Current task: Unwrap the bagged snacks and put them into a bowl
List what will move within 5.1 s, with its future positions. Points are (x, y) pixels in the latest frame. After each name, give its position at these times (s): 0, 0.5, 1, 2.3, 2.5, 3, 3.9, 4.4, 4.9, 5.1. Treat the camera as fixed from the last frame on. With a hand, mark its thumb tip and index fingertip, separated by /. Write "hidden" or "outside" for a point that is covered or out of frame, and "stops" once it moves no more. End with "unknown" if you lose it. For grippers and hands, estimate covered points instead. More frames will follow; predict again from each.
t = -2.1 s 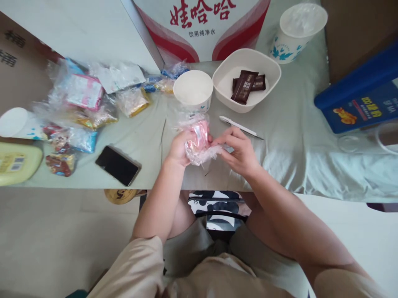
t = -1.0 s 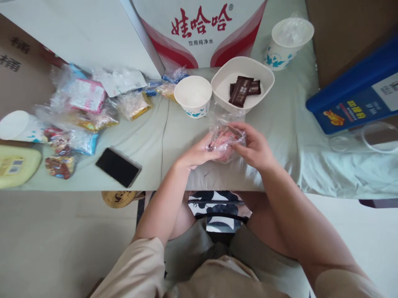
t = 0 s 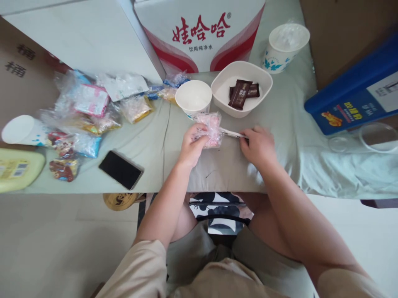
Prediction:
pink snack packets: (210, 132) (209, 132) (219, 142) (205, 134) (220, 144) (216, 129) (218, 141) (252, 73) (234, 91) (234, 91)
clear plastic bag: (209, 129) (209, 130) (219, 140) (203, 132) (218, 143) (212, 134) (196, 144) (166, 152) (187, 155) (195, 146)
white utility knife: (236, 134) (254, 125) (248, 130) (242, 140) (253, 139) stops
left hand: (210, 137)/(209, 132) (209, 138)/(208, 134) (220, 145)/(222, 143) (205, 139)/(199, 121) (214, 141)/(213, 121) (208, 135)/(190, 111) (178, 133)/(177, 138) (144, 128)/(148, 139) (147, 127)/(177, 131) (173, 124)/(179, 116)
right hand: (241, 138)/(237, 138) (239, 134)/(242, 131) (227, 146)/(233, 142) (235, 144)/(229, 128) (225, 147)/(228, 121) (236, 140)/(229, 136) (208, 136)/(209, 136) (227, 92)/(254, 63) (210, 145)/(196, 137) (211, 142)/(208, 135)

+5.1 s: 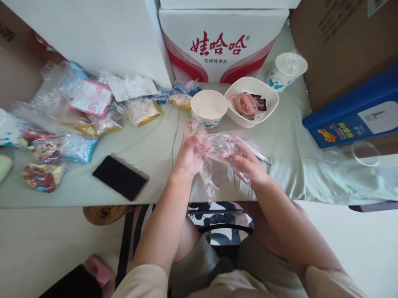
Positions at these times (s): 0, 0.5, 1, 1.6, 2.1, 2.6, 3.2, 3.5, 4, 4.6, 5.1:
clear plastic bag: (218, 154) (233, 157) (233, 149) (223, 153) (228, 167) (227, 173) (234, 161) (225, 161) (225, 160) (229, 168) (236, 160)
left hand: (201, 131)/(201, 123) (207, 137)/(201, 130) (208, 137)/(204, 127) (194, 138)/(191, 143) (203, 136)/(196, 145) (210, 134)/(209, 142) (233, 156)/(231, 146) (227, 152)/(226, 151) (221, 156)/(219, 152) (216, 162)/(212, 161) (225, 156)/(218, 149)
right hand: (237, 151)/(226, 143) (270, 135)/(271, 128) (264, 142)/(260, 135) (259, 152)/(257, 158) (296, 138)/(277, 143) (228, 174)/(232, 176) (243, 148)/(244, 152) (235, 155)/(233, 158) (239, 152)/(236, 152) (248, 163)/(244, 154) (246, 153)/(245, 141)

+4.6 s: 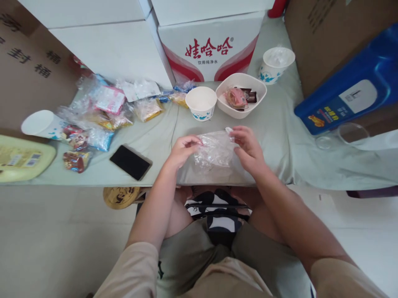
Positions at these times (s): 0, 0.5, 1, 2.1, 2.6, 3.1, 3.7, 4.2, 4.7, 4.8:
clear plastic bag: (215, 151) (221, 145) (223, 135) (193, 85) hidden hidden hidden hidden hidden hidden
white utility knife: (246, 138) (246, 138) (246, 138) (246, 138) (246, 138) (246, 138) (246, 138) (246, 138) (238, 134) (239, 128)
yellow snack packets: (149, 109) (149, 109) (149, 109) (149, 109) (149, 109) (155, 112) (219, 132) (209, 133) (204, 132) (205, 133)
clear plastic bag: (145, 108) (145, 108) (145, 108) (145, 108) (145, 108) (153, 111) (216, 130) (208, 132) (203, 130) (204, 132)
left hand: (202, 145)/(200, 146) (212, 141)/(207, 136) (191, 125)/(190, 129) (189, 100)/(189, 99) (169, 61)/(173, 70) (159, 120)/(157, 116) (212, 139)/(217, 128) (207, 127)/(200, 118) (203, 135)/(194, 120) (204, 137)/(196, 121)
right hand: (231, 146)/(227, 138) (229, 137)/(230, 128) (241, 128)/(239, 137) (212, 144)/(206, 132) (211, 144)/(204, 136) (207, 150)/(200, 144) (218, 131)/(222, 126) (210, 140)/(216, 134) (236, 137)/(238, 137) (237, 133)/(237, 132)

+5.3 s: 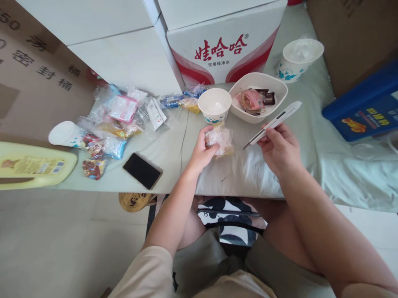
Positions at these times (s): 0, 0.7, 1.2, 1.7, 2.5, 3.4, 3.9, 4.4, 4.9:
white utility knife: (274, 124) (273, 140) (239, 153) (252, 146) (270, 137) stops
yellow snack packets: (221, 141) (224, 141) (210, 136) (212, 133) (227, 152) (228, 138) (228, 147) stops
clear plastic bag: (220, 139) (224, 140) (209, 135) (212, 131) (226, 151) (227, 138) (225, 152) stops
left hand: (219, 146)/(213, 128) (226, 145)/(218, 130) (210, 136)/(200, 124) (212, 136)/(200, 121) (220, 146)/(218, 144) (211, 140)/(209, 136) (219, 144)/(212, 149) (222, 151)/(221, 151) (221, 151)/(222, 152)
right hand: (262, 128)/(265, 128) (259, 141)/(262, 142) (234, 156)/(226, 157) unknown

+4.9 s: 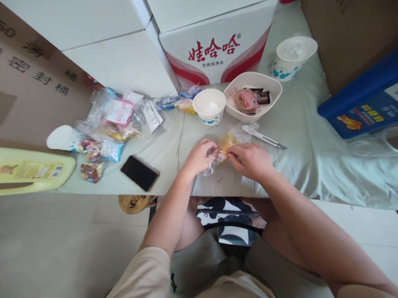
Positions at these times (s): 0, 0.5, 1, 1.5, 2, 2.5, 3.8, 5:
yellow snack packets: (226, 147) (227, 148) (232, 152) (238, 153) (256, 136) (250, 86) stops
clear plastic bag: (223, 152) (222, 152) (229, 150) (225, 150) (201, 144) (217, 148) (226, 153) (223, 147)
left hand: (217, 152)/(218, 153) (215, 142)/(213, 147) (219, 141)/(212, 149) (204, 134)/(202, 148) (177, 133)/(176, 145) (192, 130)/(193, 148) (213, 136)/(213, 134) (205, 139)/(195, 128)
right hand: (230, 154)/(229, 156) (233, 152)/(235, 158) (229, 151)/(228, 147) (227, 154)/(229, 149) (245, 130)/(250, 128) (236, 145)/(243, 126) (251, 135)/(251, 129) (265, 127)/(271, 123)

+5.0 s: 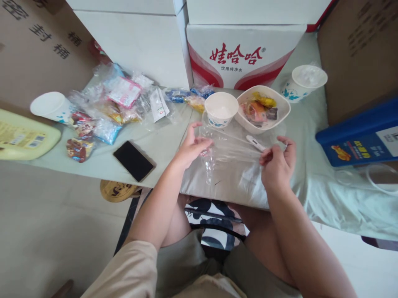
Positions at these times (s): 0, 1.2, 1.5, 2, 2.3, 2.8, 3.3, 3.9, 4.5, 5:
clear plastic bag: (228, 151) (226, 153) (225, 154) (219, 190) (228, 167) (233, 161) (223, 165) (227, 168) (231, 162) (227, 163)
left hand: (212, 141)/(204, 127) (202, 142)/(200, 141) (194, 131)/(188, 137) (209, 140)/(210, 145) (201, 137)/(227, 139) (220, 145)/(223, 141) (224, 146)/(224, 153) (229, 159)/(227, 150) (224, 150)/(221, 150) (223, 150)/(219, 149)
right hand: (273, 141)/(277, 139) (266, 150)/(264, 150) (261, 157)/(259, 162) (223, 187)/(219, 184) (234, 157)/(233, 159) (245, 151)/(243, 150) (237, 159)/(232, 161) (242, 154)/(237, 147) (247, 155)/(248, 159) (245, 157)/(246, 162)

